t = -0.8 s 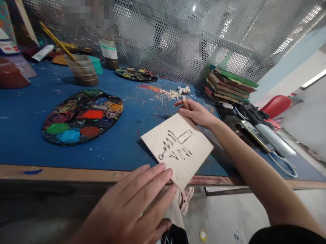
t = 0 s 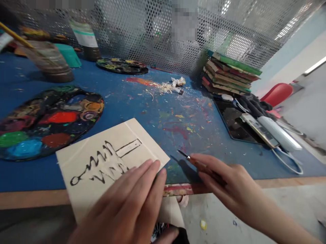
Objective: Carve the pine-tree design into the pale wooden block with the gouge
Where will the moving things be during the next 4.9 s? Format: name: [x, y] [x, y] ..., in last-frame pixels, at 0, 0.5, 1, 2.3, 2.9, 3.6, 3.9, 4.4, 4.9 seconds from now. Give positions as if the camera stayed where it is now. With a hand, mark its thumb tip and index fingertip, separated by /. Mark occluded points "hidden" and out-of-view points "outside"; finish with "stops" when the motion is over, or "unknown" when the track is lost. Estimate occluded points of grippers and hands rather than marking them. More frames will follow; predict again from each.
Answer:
pale wooden block with pine-tree design: [132, 164] [108, 170] [107, 168] [110, 166] [110, 169] stops
wooden-handled carving gouge: [205, 168] [194, 171] [192, 172] [183, 171] [182, 170] [176, 160] [185, 168] [182, 161] [179, 161]
right hand: [203, 173]/[188, 161] [196, 174]/[177, 166] [196, 175]/[178, 164] [201, 191]/[180, 169] [198, 193]/[178, 169] [179, 166]/[171, 167] [186, 173]/[186, 181] [180, 165]/[185, 175] [177, 163]/[183, 176]

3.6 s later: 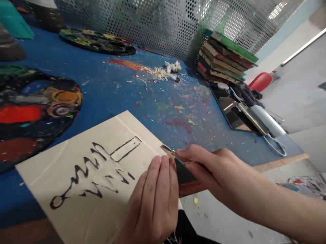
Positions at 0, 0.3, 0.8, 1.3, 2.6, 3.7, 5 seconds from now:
pale wooden block with pine-tree design: [99, 176] [101, 178] [101, 177] [101, 178] [106, 179] [107, 179] [104, 182]
wooden-handled carving gouge: [182, 157] [193, 165] [189, 158] [187, 158] [156, 130] [167, 138] [157, 132]
right hand: [188, 164]/[178, 165] [195, 170]/[196, 178] [189, 162]/[194, 173] [185, 161]/[191, 174] [154, 130]/[161, 141] [165, 140]/[168, 149] [157, 134]/[159, 143]

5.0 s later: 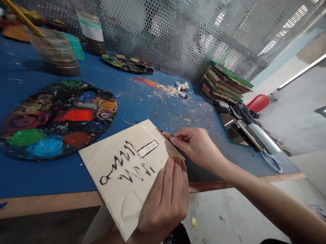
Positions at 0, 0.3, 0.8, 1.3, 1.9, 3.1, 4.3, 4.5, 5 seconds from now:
pale wooden block with pine-tree design: [132, 169] [133, 169] [133, 170] [133, 170] [134, 170] [131, 170] [131, 170] [134, 170] [140, 174]
wooden-handled carving gouge: [172, 137] [157, 126] [176, 140] [168, 133] [165, 129] [188, 151] [182, 135] [191, 118] [138, 101]
left hand: [184, 185]/[183, 163] [183, 186]/[182, 165] [184, 186]/[182, 163] [181, 186]/[182, 164] [182, 185]/[181, 165] [183, 185]/[182, 163] [183, 183]/[182, 163] [181, 183]/[182, 163] outside/[193, 239]
right hand: [173, 138]/[173, 145] [159, 129]/[159, 135] [176, 142]/[177, 149] [167, 134]/[169, 141] [165, 131]/[167, 139] [187, 153]/[188, 162] [182, 139]/[183, 139] [191, 122]/[188, 121] [138, 110]/[148, 117]

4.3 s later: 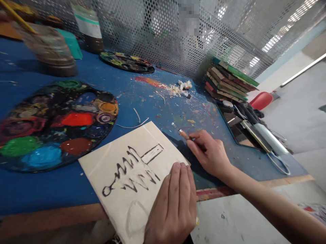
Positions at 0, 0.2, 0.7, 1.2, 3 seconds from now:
pale wooden block with pine-tree design: [135, 176] [138, 177] [147, 186] [148, 168] [156, 159]
wooden-handled carving gouge: [187, 138] [196, 119] [140, 102] [136, 114] [198, 95]
left hand: [190, 190]/[189, 168] [189, 190]/[189, 168] outside unknown
right hand: [188, 142]/[188, 142] [197, 123]/[193, 123] [141, 112]/[151, 119] [136, 129]/[140, 123] [194, 94]/[198, 90]

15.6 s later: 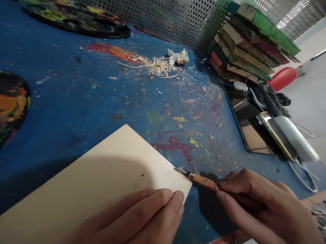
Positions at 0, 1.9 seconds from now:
wooden-handled carving gouge: [211, 185] [197, 175]
right hand: [219, 194]/[221, 205] [202, 183]/[210, 197]

